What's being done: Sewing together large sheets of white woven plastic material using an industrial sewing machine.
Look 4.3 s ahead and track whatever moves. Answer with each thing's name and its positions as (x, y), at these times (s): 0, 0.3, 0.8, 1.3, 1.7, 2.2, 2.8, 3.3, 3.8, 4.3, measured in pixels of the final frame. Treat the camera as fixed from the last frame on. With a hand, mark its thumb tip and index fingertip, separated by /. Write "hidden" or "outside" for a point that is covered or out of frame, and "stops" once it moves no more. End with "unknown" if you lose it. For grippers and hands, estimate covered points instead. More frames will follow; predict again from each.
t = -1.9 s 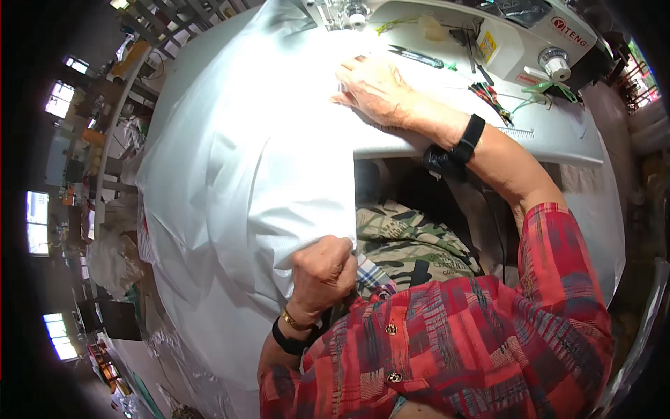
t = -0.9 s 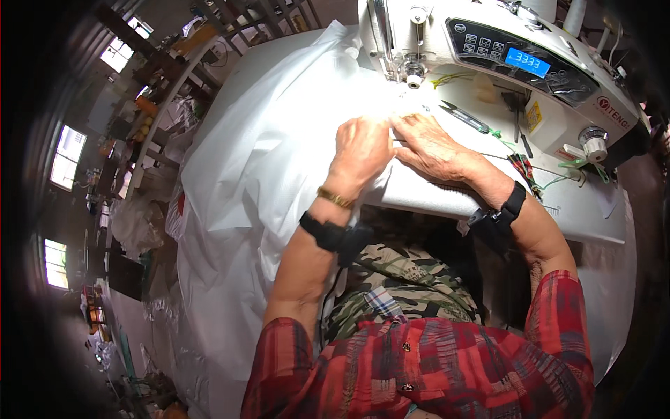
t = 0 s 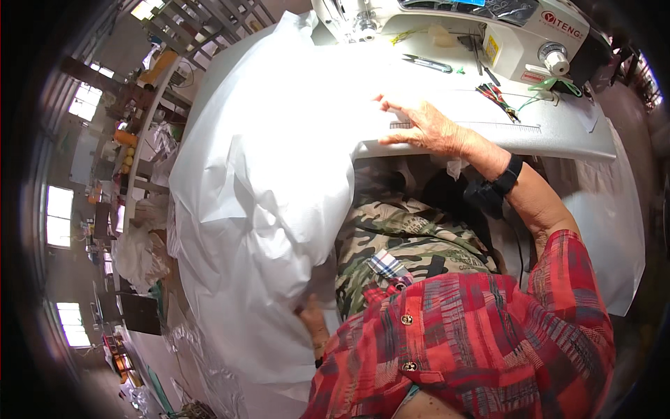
large white woven plastic sheet: (262, 189) (228, 198) (248, 180) (264, 193) (263, 203) (263, 206) (260, 209) (267, 208) (261, 213) (253, 212)
left hand: (307, 294)/(291, 291) (173, 312)/(175, 307) (305, 206)/(292, 188) (272, 226)/(293, 219) (290, 230)/(312, 248) (288, 216)/(281, 237) (281, 214)/(275, 233) (256, 214)/(256, 232) (355, 222)/(335, 217) (313, 192)/(320, 193)
right hand: (382, 143)/(381, 109) (373, 129)/(378, 120) (372, 169)/(367, 180) (329, 275)/(327, 273) (342, 253)/(351, 261) (367, 250)/(369, 262) (380, 204)/(392, 208) (361, 214)/(359, 223) (355, 284)/(345, 252) (377, 170)/(371, 171)

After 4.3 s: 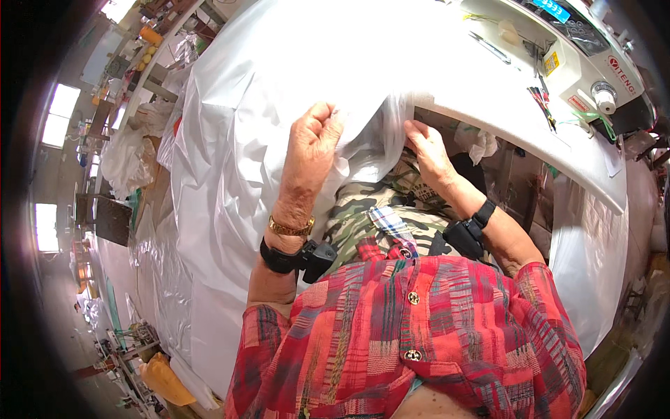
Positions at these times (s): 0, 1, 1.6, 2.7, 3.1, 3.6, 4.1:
large white woven plastic sheet: (267, 120) (275, 135) (274, 134) (275, 127) (274, 124) (274, 129) (272, 122)
left hand: (344, 114)/(350, 119) (387, 151)/(372, 144) (380, 125)/(379, 136) (406, 123)/(410, 109) (415, 124)/(401, 102) (414, 120)/(411, 107) (404, 70)/(400, 74)
right hand: (407, 124)/(399, 124) (374, 197)/(383, 196) (365, 201)/(374, 194) (440, 99)/(448, 87) (434, 87)/(434, 78) (425, 93)/(423, 83) (420, 97)/(418, 85)

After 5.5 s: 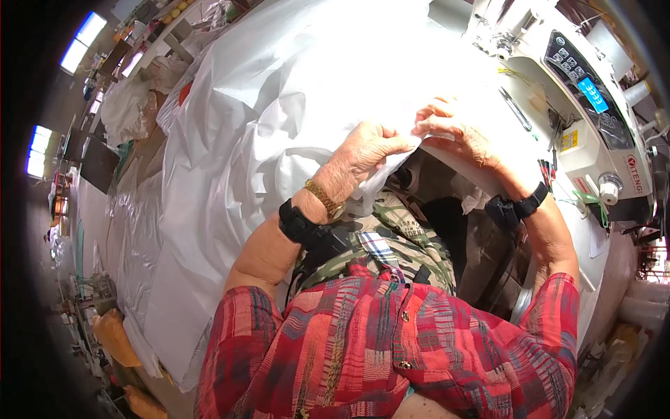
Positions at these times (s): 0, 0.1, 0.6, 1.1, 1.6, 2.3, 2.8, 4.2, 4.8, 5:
large white woven plastic sheet: (277, 120) (279, 121) (290, 129) (293, 121) (330, 85) (323, 70) (313, 74) (313, 54) (351, 85) (342, 87)
left hand: (409, 144)/(405, 152) (415, 145)/(408, 155) (419, 150)/(420, 128) (408, 140)/(414, 127) (408, 156)/(416, 143) (433, 117)/(427, 117) (452, 83)/(450, 86) (434, 68)/(441, 60) (281, 29)/(275, 28) (272, 42)/(275, 37)
right hand: (427, 140)/(420, 131) (425, 143)/(419, 134) (436, 148)/(435, 147) (441, 121)/(442, 112) (439, 91)/(451, 73) (450, 98)/(459, 91) (464, 92)/(460, 84) (460, 98)/(462, 81) (465, 107)/(461, 85) (451, 95)/(453, 94)

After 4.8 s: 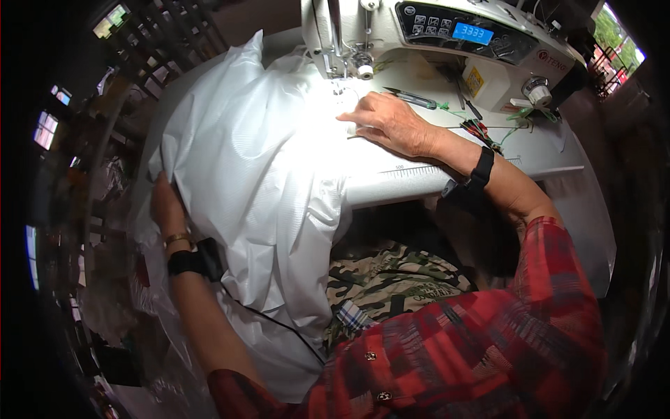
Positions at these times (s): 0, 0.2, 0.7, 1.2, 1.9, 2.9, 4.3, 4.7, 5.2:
large white woven plastic sheet: (256, 189) (251, 198) (220, 276) (207, 255) (183, 268) (169, 277) (237, 262) (231, 261) (243, 258)
left hand: (168, 176)/(164, 176) (170, 197)/(169, 189) (93, 336)/(87, 343) (380, 332)/(391, 317) (235, 384)/(197, 376) unknown
right hand: (361, 134)/(343, 117) (342, 134)/(343, 131) (368, 135)/(367, 126) (274, 298)/(266, 284) (288, 282)/(284, 239) (330, 319)/(348, 322) (335, 100)/(342, 93) (342, 96)/(343, 91) (343, 90)/(340, 83)

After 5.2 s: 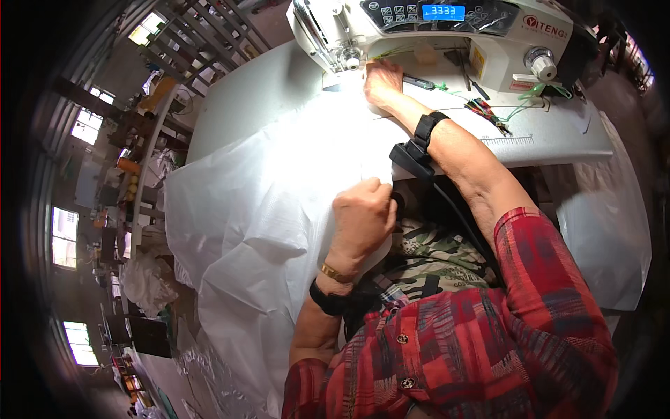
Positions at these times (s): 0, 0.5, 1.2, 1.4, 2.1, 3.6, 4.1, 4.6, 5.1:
large white woven plastic sheet: (272, 225) (271, 241) (262, 259) (258, 260) (271, 248) (218, 270) (220, 263) (256, 263) (238, 278)
left hand: (387, 202)/(383, 196) (349, 281)/(329, 258) (215, 309)/(206, 275) (202, 304)/(194, 271) (241, 278)/(235, 273) unknown
right hand: (366, 83)/(363, 77) (392, 222)/(384, 213) (298, 247)/(291, 259) (270, 259)/(266, 261) (328, 249)/(318, 248) (262, 250)/(254, 248) (286, 285)/(289, 293) (308, 281)/(302, 288) (321, 223)/(319, 231)

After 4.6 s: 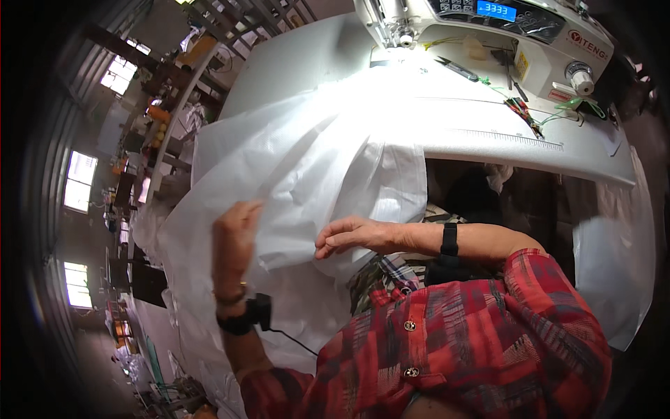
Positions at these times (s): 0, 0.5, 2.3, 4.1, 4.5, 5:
large white woven plastic sheet: (277, 215) (257, 227) (267, 227) (282, 211) stops
left hand: (253, 215)/(255, 208) (310, 187)/(303, 177) (338, 176)/(336, 179) (363, 188)/(369, 200) (376, 188)/(375, 196) (396, 195)/(390, 200)
right hand: (325, 241)/(318, 248) (349, 187)/(345, 195) (380, 214)/(383, 207) (367, 235)/(370, 226) (427, 184)/(440, 178) (396, 218)/(403, 216)

